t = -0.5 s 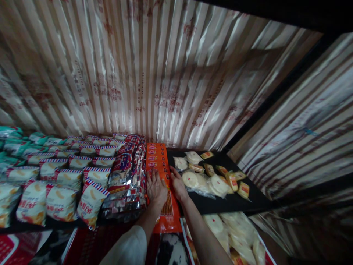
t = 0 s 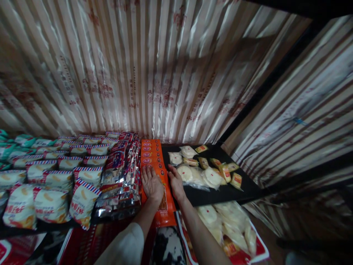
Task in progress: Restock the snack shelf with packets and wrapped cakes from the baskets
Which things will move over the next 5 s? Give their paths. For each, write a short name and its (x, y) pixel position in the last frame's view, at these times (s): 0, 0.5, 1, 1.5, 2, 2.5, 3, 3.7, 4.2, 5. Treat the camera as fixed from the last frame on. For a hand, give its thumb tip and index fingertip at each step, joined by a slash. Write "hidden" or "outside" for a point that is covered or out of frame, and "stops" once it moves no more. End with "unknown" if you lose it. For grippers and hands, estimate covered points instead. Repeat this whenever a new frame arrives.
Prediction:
orange snack stick packet: (161, 200) (161, 201) (161, 207) (161, 207) (161, 208) (161, 212) (159, 203) (158, 201) stops
left hand: (156, 176)/(152, 167) (160, 176)/(156, 167) (166, 182)/(161, 170) (167, 182)/(161, 170) (165, 182)/(160, 172) (167, 184)/(160, 171) (166, 181)/(161, 170) (166, 190)/(163, 179) (149, 250)/(148, 229) (146, 249)/(150, 234)

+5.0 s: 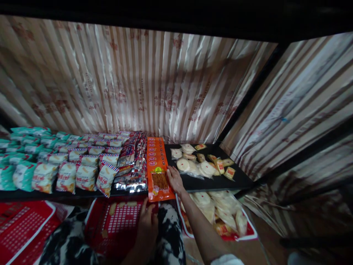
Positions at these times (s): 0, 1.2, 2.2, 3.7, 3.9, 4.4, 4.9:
left hand: (151, 213)/(154, 206) outside/(159, 257) outside outside (231, 263)/(231, 256) (205, 218)/(205, 214) (207, 215)/(205, 207)
right hand: (168, 169)/(167, 167) (205, 223)/(196, 216) outside outside (252, 245)/(241, 232) (206, 208)/(199, 197) (223, 202)/(214, 196)

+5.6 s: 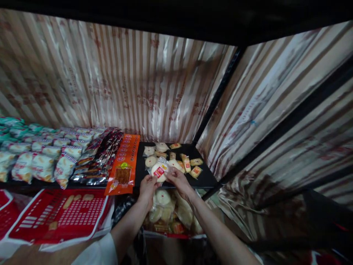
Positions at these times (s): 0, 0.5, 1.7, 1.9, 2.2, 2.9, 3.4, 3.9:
wrapped round white cake: (159, 172) (151, 146) (147, 139) stops
wrapped round white cake: (149, 151) (149, 151) (149, 151) (149, 151) (151, 151) (154, 146) (155, 148) (152, 151)
left hand: (158, 176)/(156, 176) (150, 151)/(149, 150) (146, 146)/(148, 142) (146, 148)/(147, 146) (148, 151)/(147, 147) (148, 148)/(151, 145) (148, 152)/(152, 151) (145, 153)/(146, 149)
right hand: (165, 171)/(165, 169) (154, 146)/(155, 147) (151, 140)/(153, 138) (152, 142)/(152, 142) (153, 149)/(152, 149) (162, 141)/(159, 143) (159, 146)/(160, 143) (155, 151)/(156, 145)

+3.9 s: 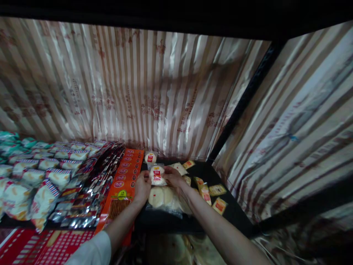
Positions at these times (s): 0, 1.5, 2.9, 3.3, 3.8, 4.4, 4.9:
wrapped round white cake: (157, 175) (151, 161) (151, 156) (151, 156) hidden hidden hidden
wrapped round white cake: (179, 169) (179, 169) (155, 169) (151, 170) (150, 166) stops
left hand: (148, 179)/(150, 173) (149, 170)/(150, 163) unknown
right hand: (161, 176)/(162, 168) (158, 161)/(158, 156) (164, 160)/(160, 165) (158, 169)/(155, 170) (157, 166)/(156, 167) (159, 173)/(159, 173) (162, 209)/(161, 186)

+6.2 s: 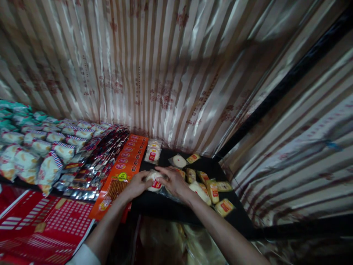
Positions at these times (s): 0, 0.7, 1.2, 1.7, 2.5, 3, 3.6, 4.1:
wrapped round white cake: (155, 181) (154, 161) (153, 160) (152, 158) (152, 157) (152, 157) hidden hidden
wrapped round white cake: (179, 161) (179, 161) (179, 161) (178, 159) (176, 153) (154, 172) (150, 167) (151, 167)
left hand: (154, 180)/(156, 176) (154, 169)/(155, 161) (152, 169)/(154, 162) (152, 170)/(152, 162) (155, 167)/(157, 160) (153, 171)/(152, 169) (151, 176)/(152, 167) (153, 179)/(153, 167)
right hand: (159, 178)/(156, 169) (158, 162)/(157, 163) (157, 162)/(157, 162) (174, 162)/(177, 159) (181, 153)/(178, 149) (159, 169)/(161, 165) (157, 164)/(156, 161) (157, 163)/(160, 156)

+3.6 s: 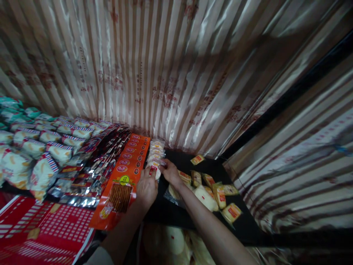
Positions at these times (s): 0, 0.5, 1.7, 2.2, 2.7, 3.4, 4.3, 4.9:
wrapped round white cake: (206, 198) (206, 198) (206, 198) (206, 198) (206, 198) (196, 201) (170, 189) (155, 182)
left hand: (154, 180)/(155, 170) (157, 184)/(156, 170) (156, 179)/(155, 168) (156, 178)/(155, 168) (156, 178)/(155, 170) (178, 199)/(184, 197) (162, 192)/(162, 185) (147, 189)/(147, 180)

